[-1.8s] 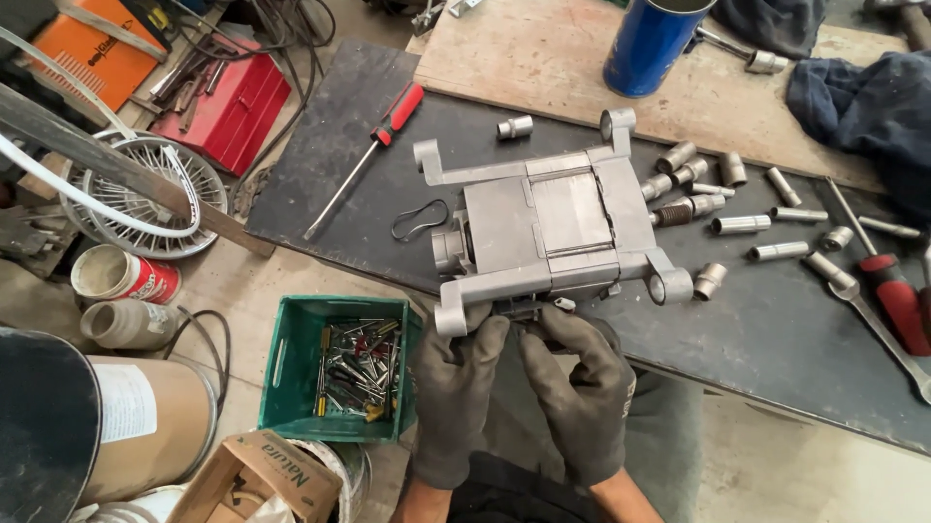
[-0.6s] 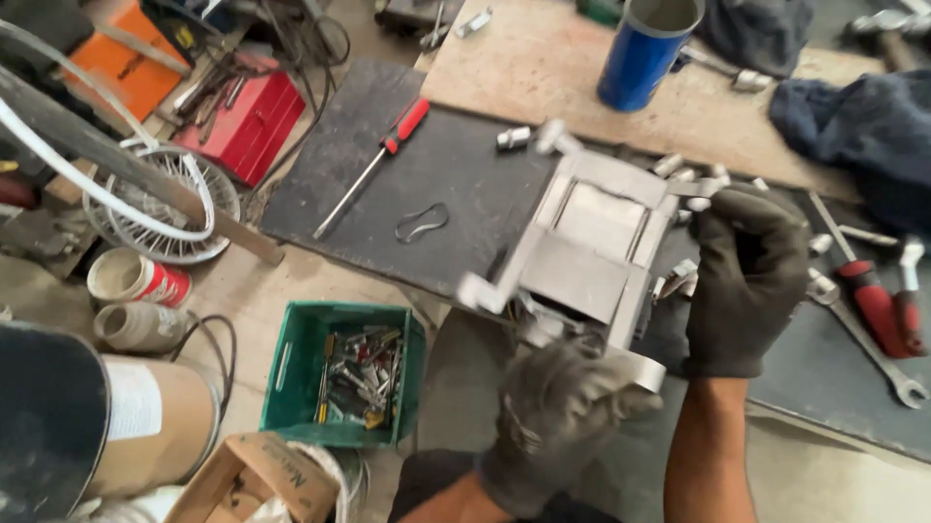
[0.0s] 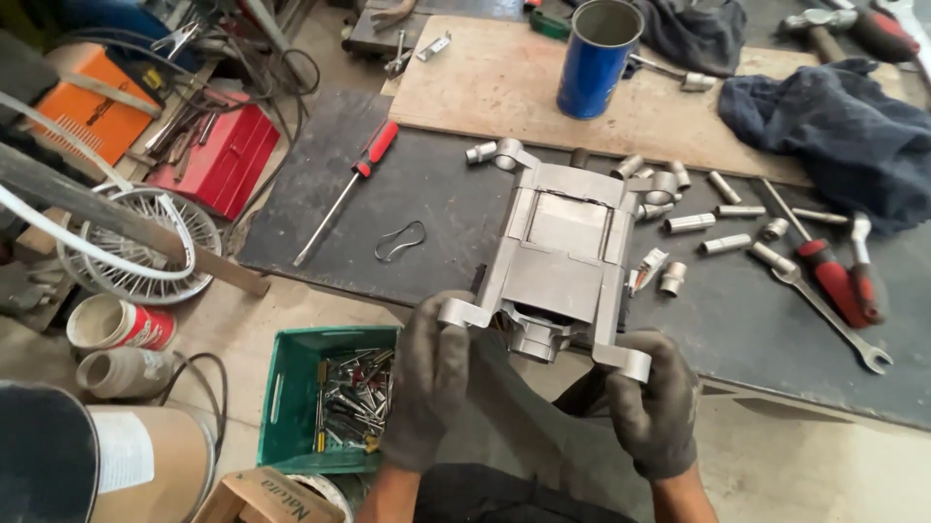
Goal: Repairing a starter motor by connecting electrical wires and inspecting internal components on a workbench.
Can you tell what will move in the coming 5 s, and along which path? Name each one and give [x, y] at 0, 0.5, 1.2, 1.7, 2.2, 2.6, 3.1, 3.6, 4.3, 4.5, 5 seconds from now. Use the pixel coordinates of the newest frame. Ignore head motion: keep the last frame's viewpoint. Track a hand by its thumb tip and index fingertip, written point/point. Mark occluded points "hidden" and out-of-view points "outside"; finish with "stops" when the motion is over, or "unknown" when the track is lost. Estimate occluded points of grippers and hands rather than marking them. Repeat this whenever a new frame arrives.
silver electric motor: [563, 250] [571, 339] [490, 277] [441, 281] [451, 305] [510, 233] [543, 225] [531, 234] stops
left hand: [450, 330]/[462, 296] [454, 324]/[469, 349] [378, 194]/[409, 233] [357, 240]/[382, 237] [337, 325]/[379, 303] [443, 324]/[452, 310] [448, 319]/[475, 296] [435, 323]/[462, 303] [433, 335]/[450, 303] [445, 347]/[441, 301] [452, 338]/[441, 297]
right hand: [620, 373]/[622, 353] [687, 398]/[651, 427] [521, 179]/[541, 276] [404, 208]/[450, 266] [416, 244]/[472, 271] [485, 164]/[552, 194] [694, 209]/[679, 250] [612, 178]/[571, 156] [653, 245]/[639, 215] [596, 317]/[586, 311] [515, 328]/[502, 340]

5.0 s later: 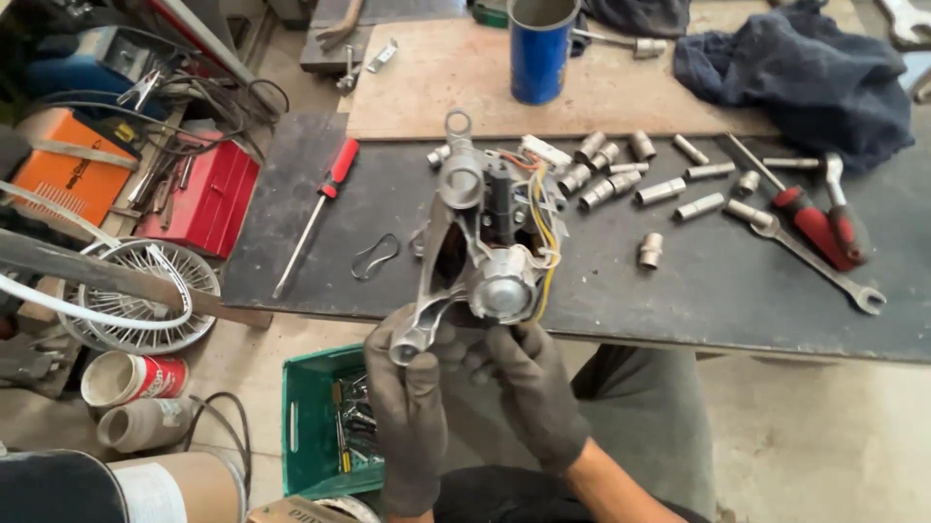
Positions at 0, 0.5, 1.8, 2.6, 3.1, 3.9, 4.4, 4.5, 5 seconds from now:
silver electric motor: [487, 240] [480, 229] [489, 242] [495, 235] [544, 211] [564, 258] [555, 266] [532, 253] [532, 253]
left hand: [423, 359]/[413, 316] [425, 357]/[414, 315] [421, 364]/[418, 333] [487, 383]/[457, 335] [560, 314]/[550, 289] [471, 293]/[466, 264] [455, 265]/[459, 254] [463, 293]/[459, 279] [459, 327]/[448, 281]
right hand: [494, 334]/[486, 347] [480, 334]/[491, 330] [505, 333]/[506, 337] [556, 333]/[567, 315] [645, 301]/[657, 257] [621, 386]/[656, 368] [583, 367]/[602, 387] [614, 347]/[629, 358] [638, 337]/[647, 283]

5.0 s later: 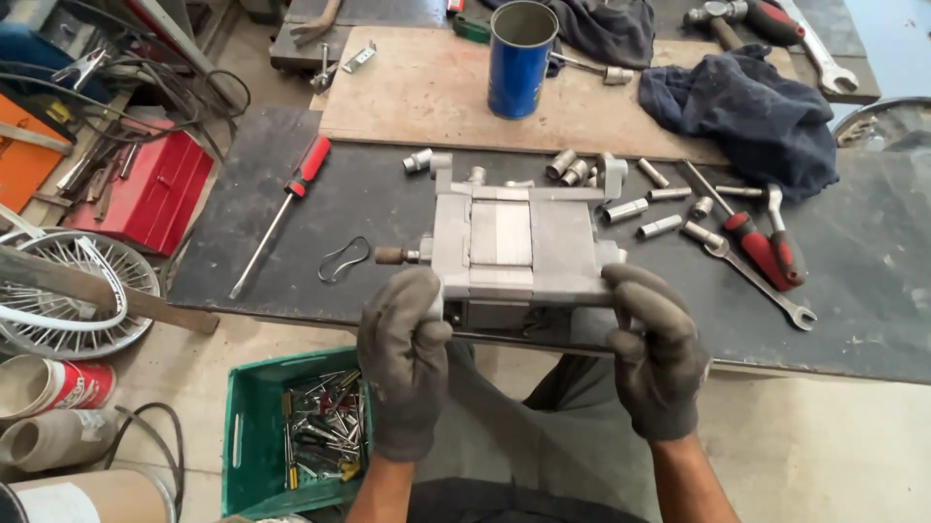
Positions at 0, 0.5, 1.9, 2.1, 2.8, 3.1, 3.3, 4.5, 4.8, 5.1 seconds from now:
silver electric motor: [516, 254] [516, 209] [521, 181] stops
left hand: [440, 327]/[430, 280] [454, 182]/[439, 141] [552, 224]/[429, 165] [557, 212]/[442, 171] [560, 242]/[424, 163] [547, 231]/[417, 173] [549, 230]/[415, 173] [557, 252]/[535, 235] [551, 242]/[526, 246] [552, 246]/[529, 246]
right hand: [616, 340]/[625, 288] [628, 172]/[628, 145] [642, 139]/[630, 120] [640, 135]/[629, 120] [639, 132]/[628, 112] stops

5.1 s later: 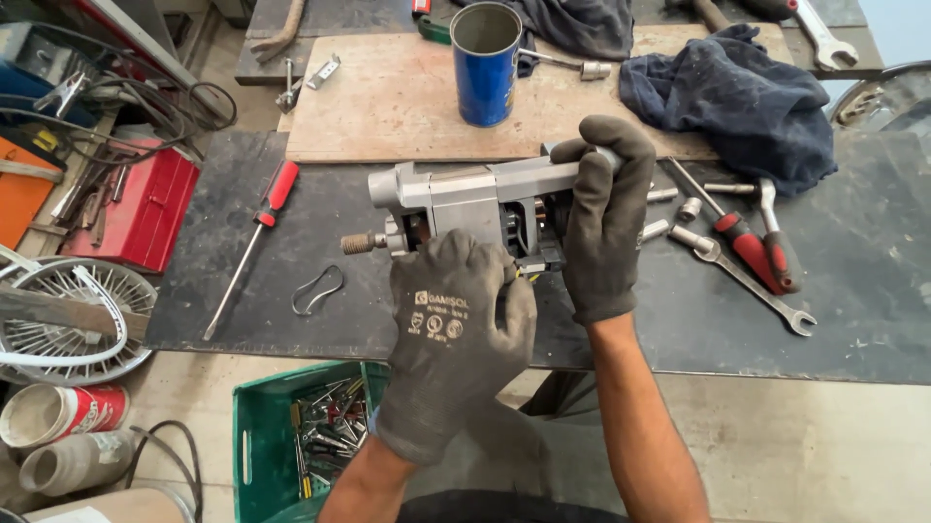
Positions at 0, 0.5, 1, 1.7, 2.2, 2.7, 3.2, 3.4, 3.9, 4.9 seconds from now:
left hand: [515, 285]/[492, 286] [512, 287]/[505, 295] [507, 288]/[491, 309] [503, 291]/[484, 315] [507, 295]/[504, 295] [512, 298]/[507, 282] [509, 295]/[509, 278] [515, 287]/[503, 305] [508, 281]/[496, 312] [506, 300]/[486, 290]
right hand: [600, 159]/[591, 132] [598, 168]/[588, 126] [531, 286]/[522, 264] [516, 274]/[518, 270] [550, 284]/[588, 235] [533, 282]/[559, 242] [533, 281]/[556, 245] [536, 281]/[556, 244] [533, 262]/[560, 247] [549, 274]/[564, 245]

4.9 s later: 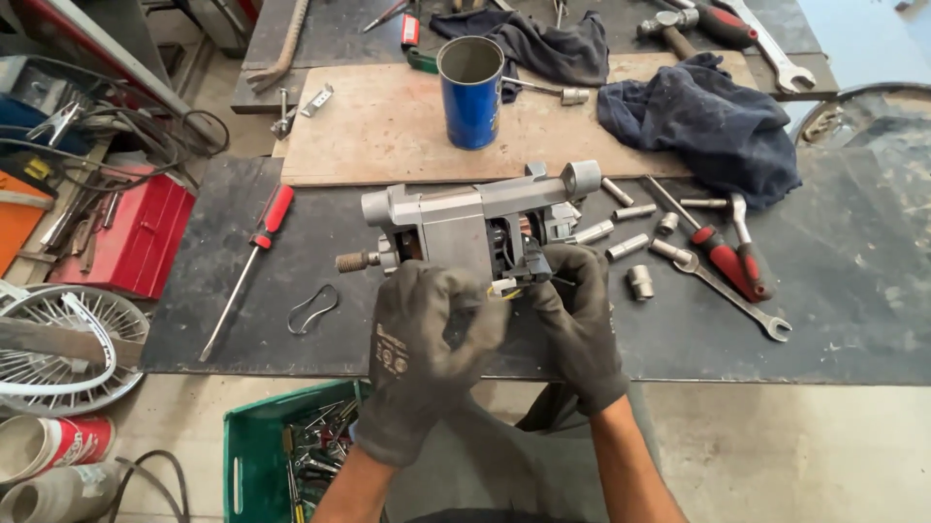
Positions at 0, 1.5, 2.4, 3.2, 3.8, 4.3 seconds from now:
silver electric motor: [468, 235] [467, 231] [471, 248] [465, 258] [434, 274] [434, 274]
left hand: [496, 308]/[477, 298] [514, 283]/[502, 274] [436, 254]/[347, 219] [400, 238]/[339, 193] [375, 322]/[362, 282] [384, 418]/[364, 367]
right hand: [536, 283]/[550, 255] [566, 272]/[563, 256] [585, 195]/[576, 141] [486, 364]/[508, 335] [512, 397]/[504, 381] [577, 333]/[589, 288]

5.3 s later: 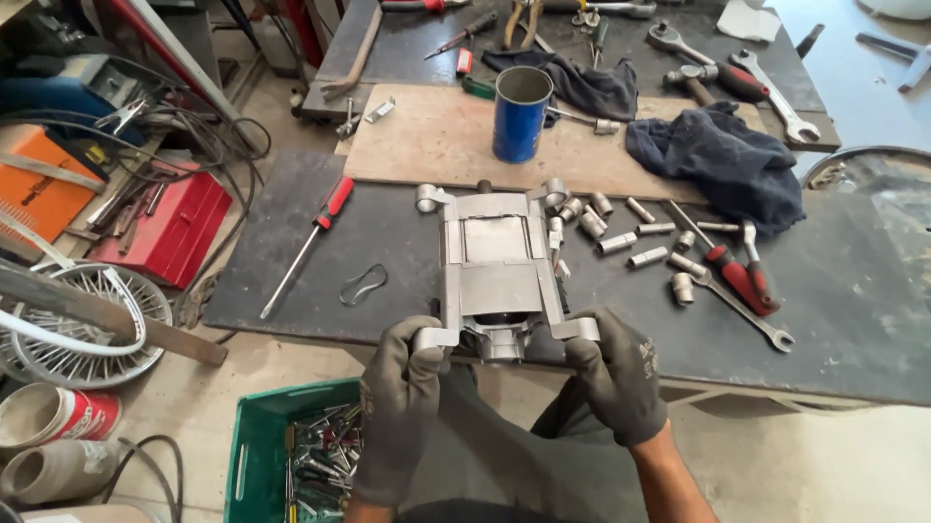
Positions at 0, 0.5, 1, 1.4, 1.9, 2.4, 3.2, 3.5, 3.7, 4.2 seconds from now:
silver electric motor: [498, 269] [499, 229] [496, 233] [496, 232] [492, 231] [495, 235] [503, 259] stops
thin bent black ring: [364, 285] [364, 285] [364, 285] [364, 285] [364, 285] [375, 284] [494, 418] [548, 412] [543, 411] [551, 412]
left hand: [431, 340]/[437, 322] [408, 253]/[414, 244] [459, 307]/[471, 333] [457, 304]/[471, 330] [386, 326]/[388, 316] [361, 304]/[355, 288] [472, 415]/[473, 407] [529, 426]/[519, 405] [520, 414]/[509, 400] [525, 426]/[522, 387]
right hand: [573, 331]/[573, 340] [586, 222]/[572, 260] [586, 224]/[572, 254] [587, 226]/[574, 256] [589, 225]/[572, 265] [594, 234]/[579, 274] [598, 394]/[606, 350] [587, 414]/[579, 399] [585, 416]/[576, 396] [570, 398]/[579, 380]

